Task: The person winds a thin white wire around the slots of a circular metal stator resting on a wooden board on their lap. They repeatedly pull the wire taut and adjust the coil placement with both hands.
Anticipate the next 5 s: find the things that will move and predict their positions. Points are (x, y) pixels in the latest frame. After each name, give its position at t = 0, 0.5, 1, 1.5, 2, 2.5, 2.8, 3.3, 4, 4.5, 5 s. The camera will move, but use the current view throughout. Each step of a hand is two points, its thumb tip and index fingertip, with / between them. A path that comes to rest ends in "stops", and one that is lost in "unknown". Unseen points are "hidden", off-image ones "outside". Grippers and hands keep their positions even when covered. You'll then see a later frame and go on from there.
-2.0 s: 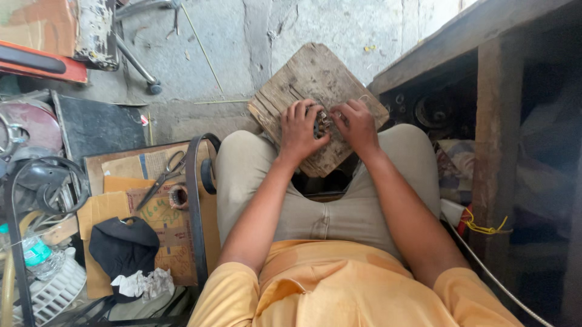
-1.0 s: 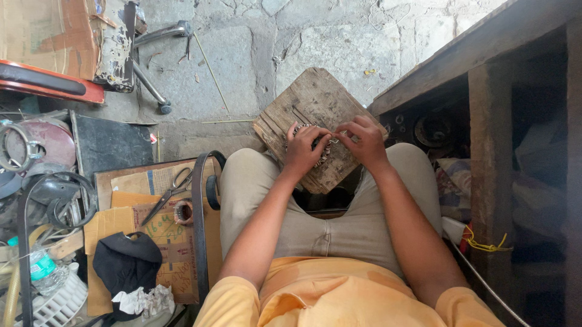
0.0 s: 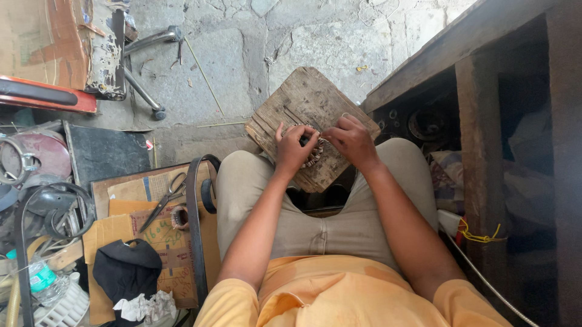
thin white wire: (323, 136) (322, 136) (323, 140) (323, 139) (331, 140) (329, 143) (330, 143) (333, 144) (333, 146) stops
left hand: (316, 135)/(313, 136) (315, 133)/(314, 135) (316, 134)/(314, 135) (315, 136)/(310, 137) (314, 139)/(311, 130) (326, 161)/(316, 127) (323, 162)/(318, 129) (325, 161)/(321, 132) (323, 150)/(321, 135) (314, 140)/(316, 134) (314, 141)/(315, 138)
right hand: (325, 137)/(325, 134) (324, 137)/(322, 132) (325, 137)/(321, 134) (323, 136)/(325, 132) (334, 136)/(333, 131) (334, 141)/(333, 136) (333, 145)/(334, 139) (339, 145)/(341, 144) (336, 146)/(339, 144) (332, 143)/(332, 138) (328, 141)/(328, 136)

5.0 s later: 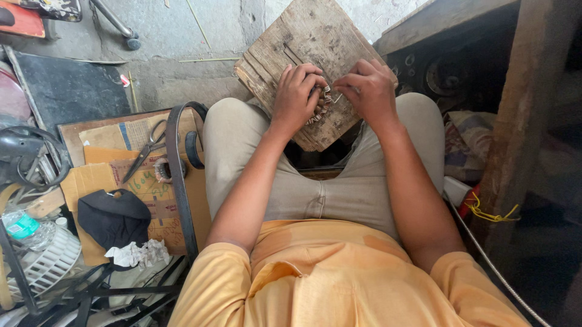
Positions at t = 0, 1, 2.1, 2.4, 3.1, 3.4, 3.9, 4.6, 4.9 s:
right hand: (336, 89)/(337, 83) (338, 101)/(345, 95) (337, 101)/(343, 98) (336, 99)/(341, 98) (340, 100)/(338, 93) (339, 99)/(344, 95) (336, 98)/(343, 97) (337, 98)/(340, 95) (336, 96)/(338, 93)

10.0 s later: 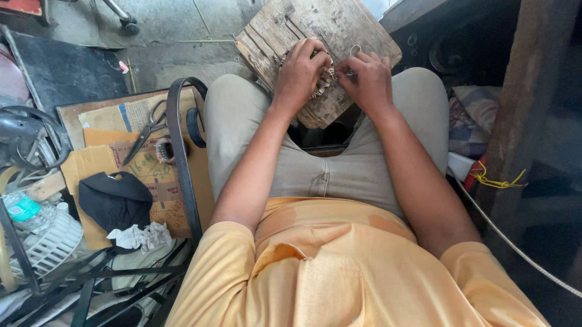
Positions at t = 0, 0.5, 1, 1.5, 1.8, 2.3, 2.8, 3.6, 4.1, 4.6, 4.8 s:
thin white wire: (337, 72) (344, 64) (281, 61) (272, 58) (280, 62) (338, 39) (356, 65) (340, 68) (339, 68) (344, 72) (345, 72)
left hand: (326, 65)/(325, 62) (278, 30)/(284, 32) (200, 33)/(203, 31) (169, 34)/(170, 28) (189, 37)/(189, 37) (266, 20)/(271, 14) (319, 42)/(317, 42) (330, 48)/(326, 48) (326, 50)/(322, 51) (331, 61)/(326, 48) (334, 67)/(330, 54)
right hand: (339, 74)/(342, 71) (359, 54)/(353, 49) (333, 75)/(330, 63) (350, 68)/(345, 61) (326, 74)/(326, 60) (356, 52)/(350, 54) (377, 43)/(377, 37) (338, 60)/(343, 53) (341, 56)/(344, 51) (353, 57)/(354, 51) (354, 64)/(355, 58)

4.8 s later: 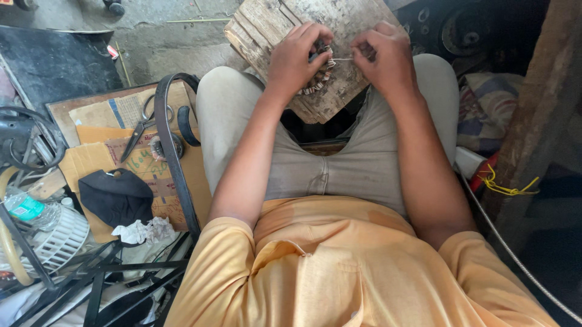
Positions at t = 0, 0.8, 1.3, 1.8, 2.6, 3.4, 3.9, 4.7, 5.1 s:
thin white wire: (344, 59) (352, 48) (341, 56) (351, 48) (351, 33) (381, 38) (357, 60) (344, 63) (343, 62)
left hand: (332, 55)/(327, 40) (331, 59)/(328, 42) (332, 55)/(328, 43) (331, 57)/(310, 21) (338, 47)/(334, 39) (338, 62)/(335, 54) (347, 68)/(343, 50) (334, 54)/(332, 48) (338, 49)/(329, 46)
right hand: (354, 50)/(355, 44) (367, 28)/(369, 24) (351, 62)/(350, 54) (373, 34)/(375, 30) (356, 52)/(357, 49) (441, 6)/(445, 4) (370, 48)/(368, 44) (351, 61)/(350, 54) (350, 60)/(348, 53)

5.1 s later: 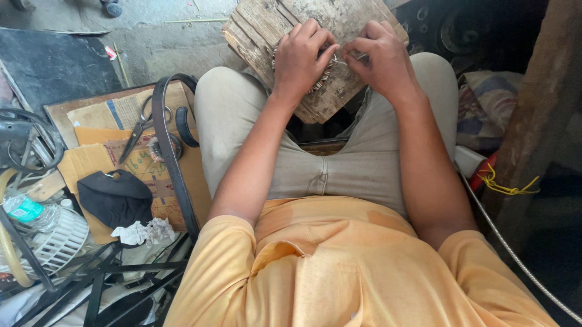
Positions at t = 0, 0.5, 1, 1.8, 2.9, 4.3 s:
left hand: (336, 49)/(328, 45) (332, 82)/(321, 34) (328, 84)/(325, 34) (327, 86)/(327, 37) (327, 82)/(325, 42) (318, 60)/(314, 53)

